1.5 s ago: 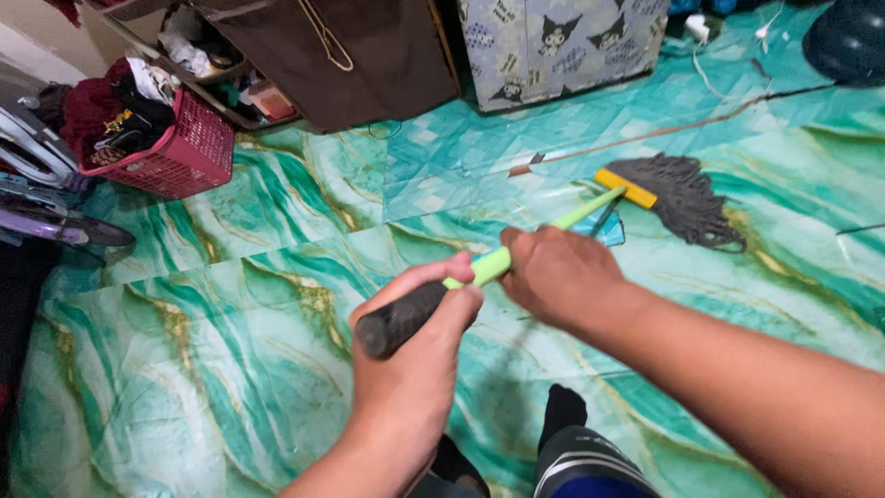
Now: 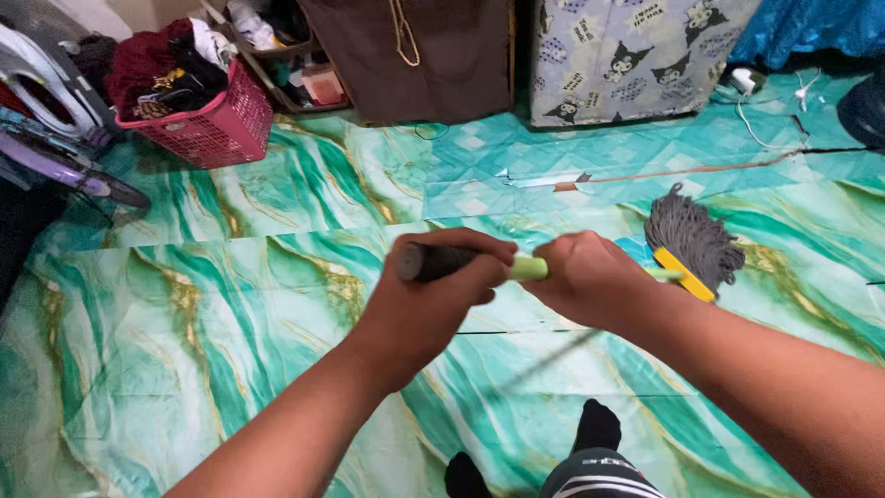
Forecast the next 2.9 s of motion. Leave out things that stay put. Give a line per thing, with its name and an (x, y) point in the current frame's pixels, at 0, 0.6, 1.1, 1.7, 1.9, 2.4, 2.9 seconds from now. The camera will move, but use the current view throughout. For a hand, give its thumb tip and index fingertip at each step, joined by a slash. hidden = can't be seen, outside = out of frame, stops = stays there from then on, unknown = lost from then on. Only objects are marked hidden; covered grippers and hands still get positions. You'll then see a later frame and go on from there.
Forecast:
green-handled string mop: (608, 273) (611, 417) (621, 421) (560, 366) (555, 306) (632, 198) (683, 191)
left hand: (501, 262)/(514, 259) (485, 368)/(501, 363) (440, 301)/(457, 359) (409, 378)/(408, 385) (427, 373)/(446, 366) (606, 317)/(600, 303) (698, 279)/(697, 267)
right hand: (526, 283)/(537, 273) (538, 374)/(552, 365) (533, 394)/(558, 388) (523, 369)/(510, 366) (525, 332)/(515, 331) (611, 258)/(603, 255) (670, 236)/(655, 215)

